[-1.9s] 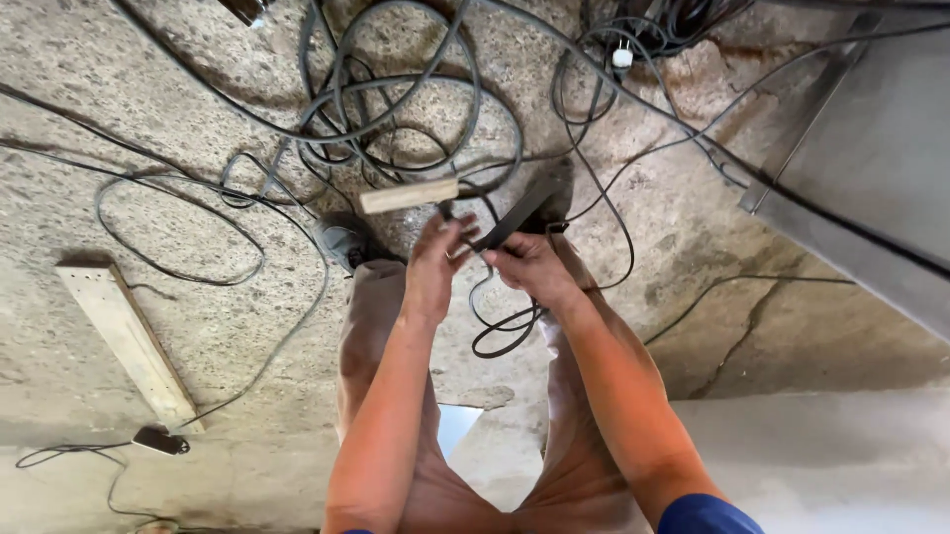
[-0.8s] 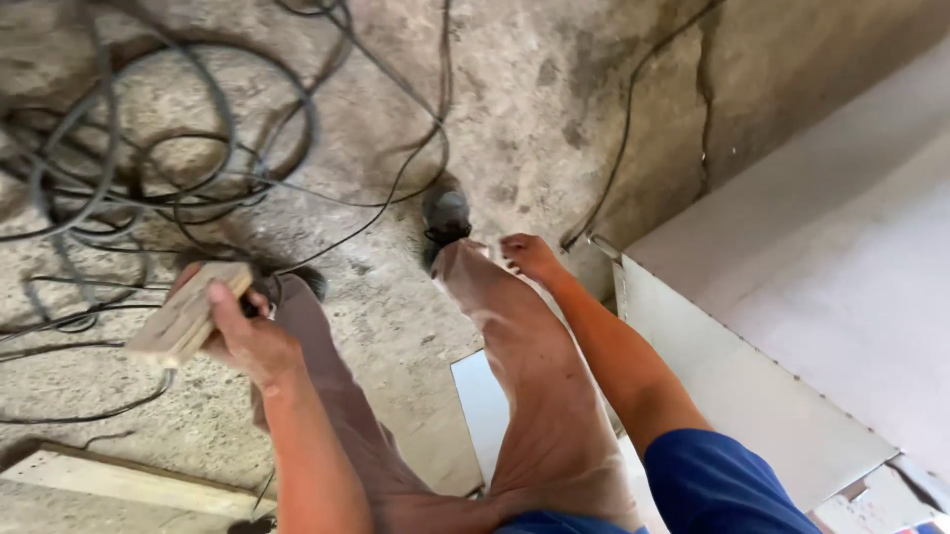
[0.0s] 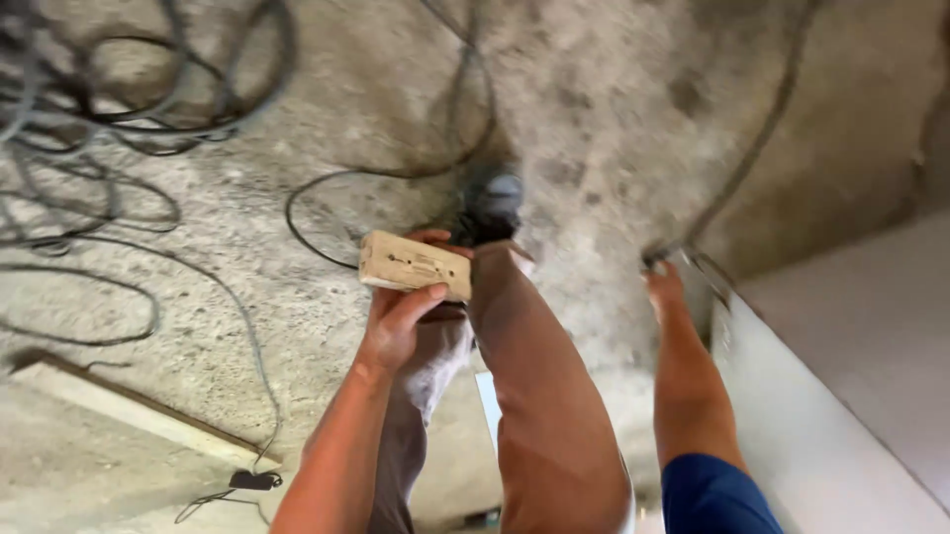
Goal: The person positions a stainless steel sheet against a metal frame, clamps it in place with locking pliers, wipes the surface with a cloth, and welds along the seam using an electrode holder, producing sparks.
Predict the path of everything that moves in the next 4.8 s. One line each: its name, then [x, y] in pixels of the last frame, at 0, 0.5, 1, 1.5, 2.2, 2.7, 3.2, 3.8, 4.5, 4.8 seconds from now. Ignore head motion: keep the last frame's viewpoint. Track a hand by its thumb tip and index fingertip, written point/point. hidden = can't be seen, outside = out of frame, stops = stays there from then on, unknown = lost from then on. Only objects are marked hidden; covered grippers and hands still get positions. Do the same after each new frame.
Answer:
beige power strip: [416, 266] [358, 240] [341, 256] [346, 247] [359, 223] [452, 155] [477, 111] stops
black plug with cord: [656, 258] [569, 215] [375, 257] [390, 243] [394, 216] [489, 141] hidden hidden hidden hidden
left hand: [439, 289]/[441, 233] [388, 243]/[372, 235] [284, 253]/[343, 218] [305, 249]/[344, 216] [316, 224]/[370, 240] [324, 274]/[288, 243] [331, 509]/[333, 483] outside outside outside
right hand: [640, 270]/[651, 258] [564, 222]/[570, 205] [361, 277]/[372, 244] [365, 259]/[390, 247] [389, 307]/[386, 286] [470, 197]/[482, 198] [669, 417]/[659, 414] unknown

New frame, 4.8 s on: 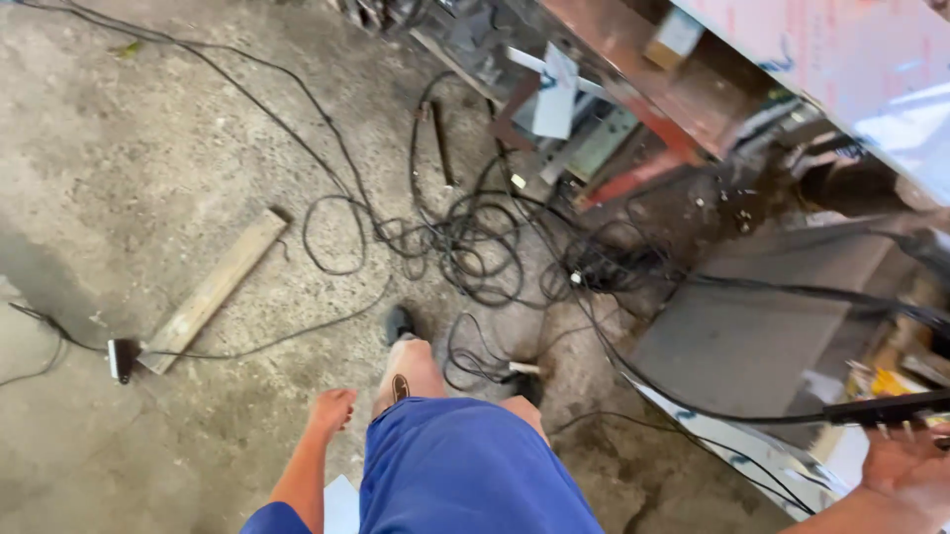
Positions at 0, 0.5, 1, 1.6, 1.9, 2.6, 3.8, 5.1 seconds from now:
black electrode holder with rod: [891, 409] [651, 38] outside outside outside outside outside outside
left hand: [356, 391]/[357, 394] [272, 230]/[271, 233] outside outside outside outside outside outside
right hand: outside/[943, 416] [654, 31]/[657, 24] outside outside outside outside outside outside

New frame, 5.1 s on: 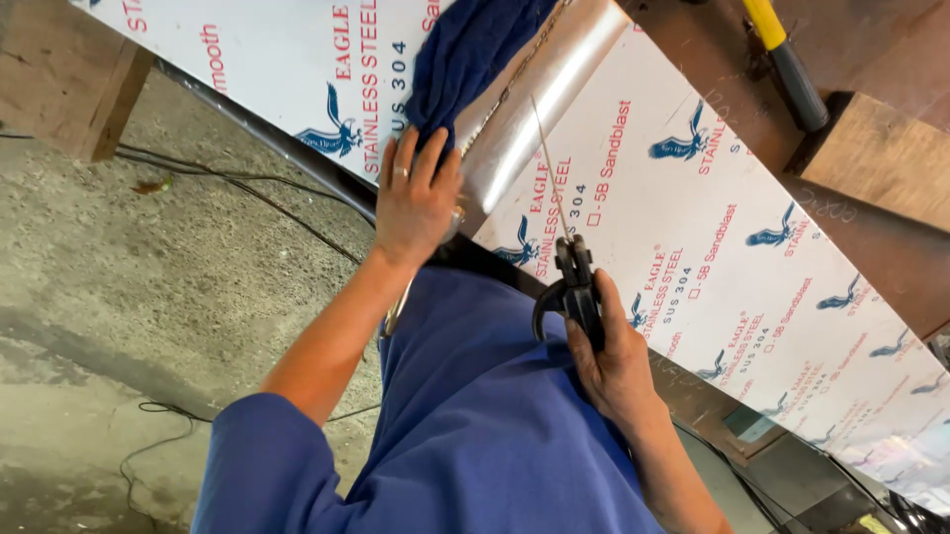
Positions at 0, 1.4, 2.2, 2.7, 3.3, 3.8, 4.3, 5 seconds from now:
black electrode holder with rod: [579, 294] [543, 315] [544, 314] [553, 315] [550, 317] [543, 311] [544, 307] [545, 304]
dark blue cloth: [468, 62] [433, 111] [433, 111] [460, 107] [455, 109] stops
left hand: [456, 177]/[453, 151] [512, 334]/[525, 307] [498, 304]/[505, 280] [445, 170]/[446, 136] [441, 163]/[459, 127] [515, 329]/[526, 305] [516, 325]/[526, 303] [519, 320]/[528, 297]
right hand: [575, 329]/[609, 273] [551, 345]/[567, 288] [553, 343]/[562, 289] [563, 346]/[575, 290] [559, 348]/[571, 292] [556, 343]/[566, 287] [559, 336]/[569, 281] [558, 331]/[567, 276]

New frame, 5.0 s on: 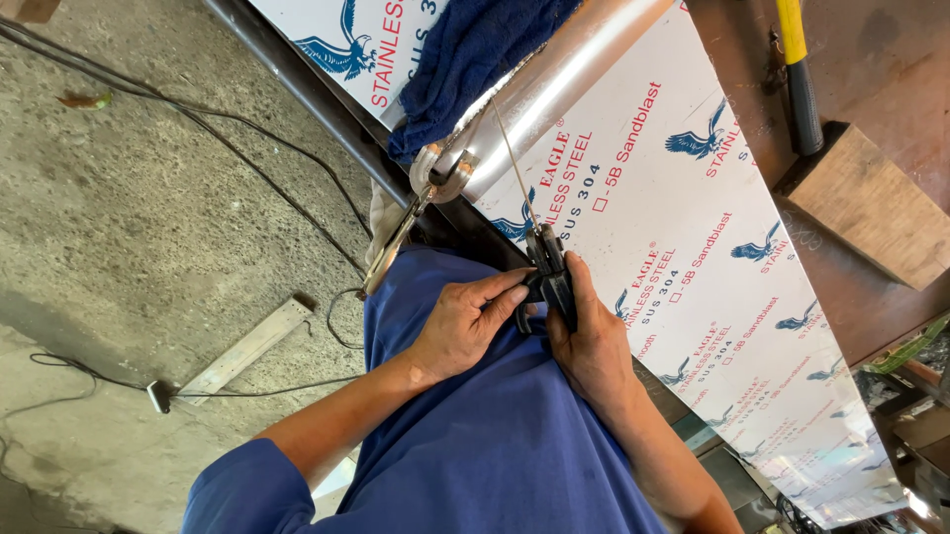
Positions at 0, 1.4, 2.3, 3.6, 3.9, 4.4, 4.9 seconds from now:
black electrode holder with rod: [551, 279] [551, 277] [548, 275] [591, 375] [587, 359] [562, 281] [540, 240]
left hand: [524, 292]/[535, 269] [524, 290]/[534, 268] [520, 290]/[533, 268] [569, 366]/[554, 368] [574, 370]/[563, 382] [542, 290]/[560, 290] [520, 251]/[539, 249]
right hand: [556, 312]/[580, 252] [554, 310]/[579, 250] [553, 312]/[578, 252] [573, 417]/[636, 398] [567, 407]/[617, 372] [556, 322]/[592, 272] [543, 291]/[568, 232]

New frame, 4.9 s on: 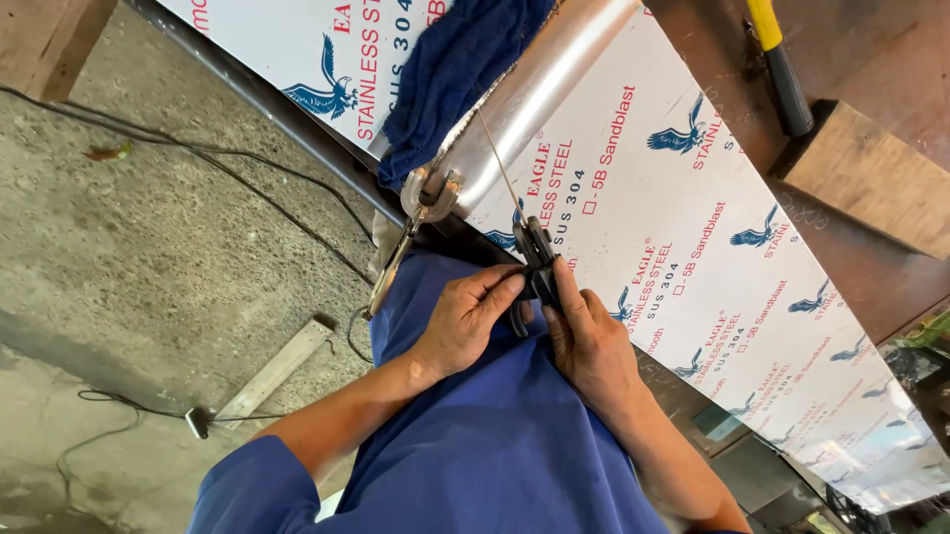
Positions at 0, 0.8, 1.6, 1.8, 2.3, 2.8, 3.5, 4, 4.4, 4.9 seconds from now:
black electrode holder with rod: [537, 267] [542, 269] [618, 465] [588, 465] [610, 468] [537, 417] [502, 397] [514, 439] [509, 421] [510, 393]
left hand: [518, 281]/[537, 276] [524, 282]/[543, 271] [580, 314]/[579, 317] [588, 328]/[586, 330] [576, 305]/[571, 304] [457, 374]/[462, 367] [418, 419]/[424, 415] [466, 368]/[477, 372] [482, 349]/[496, 352] [458, 345]/[467, 347]
right hand: [546, 313]/[563, 258] [551, 313]/[569, 260] [604, 476]/[643, 469] [577, 476]/[612, 466] [594, 479]/[629, 471] [535, 448]/[555, 408] [489, 423]/[513, 387] [510, 468]/[528, 433] [511, 455]/[528, 424] [508, 414]/[527, 382]

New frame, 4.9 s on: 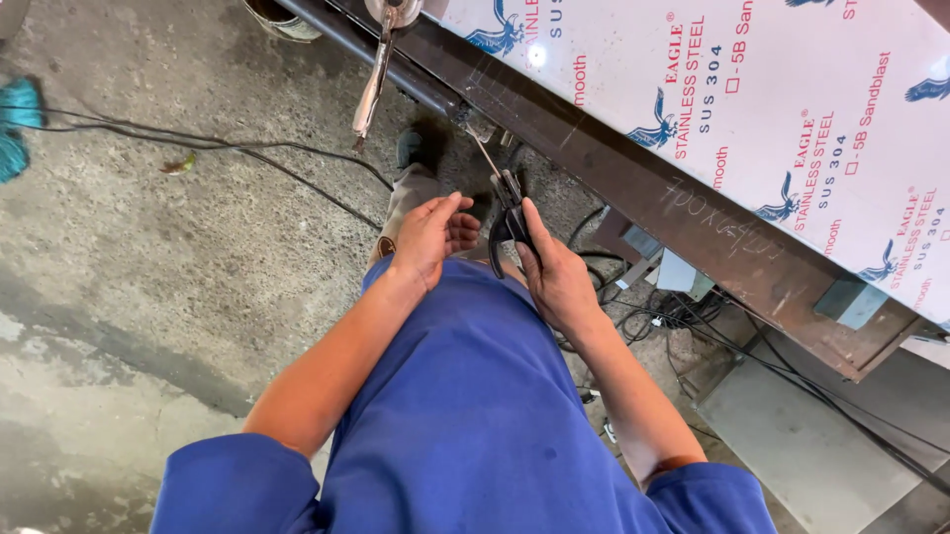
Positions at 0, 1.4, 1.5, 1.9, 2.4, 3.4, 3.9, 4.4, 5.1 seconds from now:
black electrode holder with rod: [515, 220] [519, 224] [521, 222] [522, 221] [521, 223] [513, 230] [520, 230] [528, 230] [558, 230]
left hand: [455, 194]/[469, 203] [431, 226]/[446, 235] [432, 224]/[445, 233] [433, 223]/[446, 232] [436, 223]/[446, 235] [388, 245]/[400, 253] [388, 249]/[401, 256] stops
right hand: [518, 249]/[531, 199] [522, 253]/[534, 205] [523, 249]/[535, 201] [524, 253]/[536, 205] [526, 250]/[536, 203] [522, 259]/[524, 215] [525, 255]/[531, 209] [531, 258]/[539, 214] [553, 246]/[568, 204]

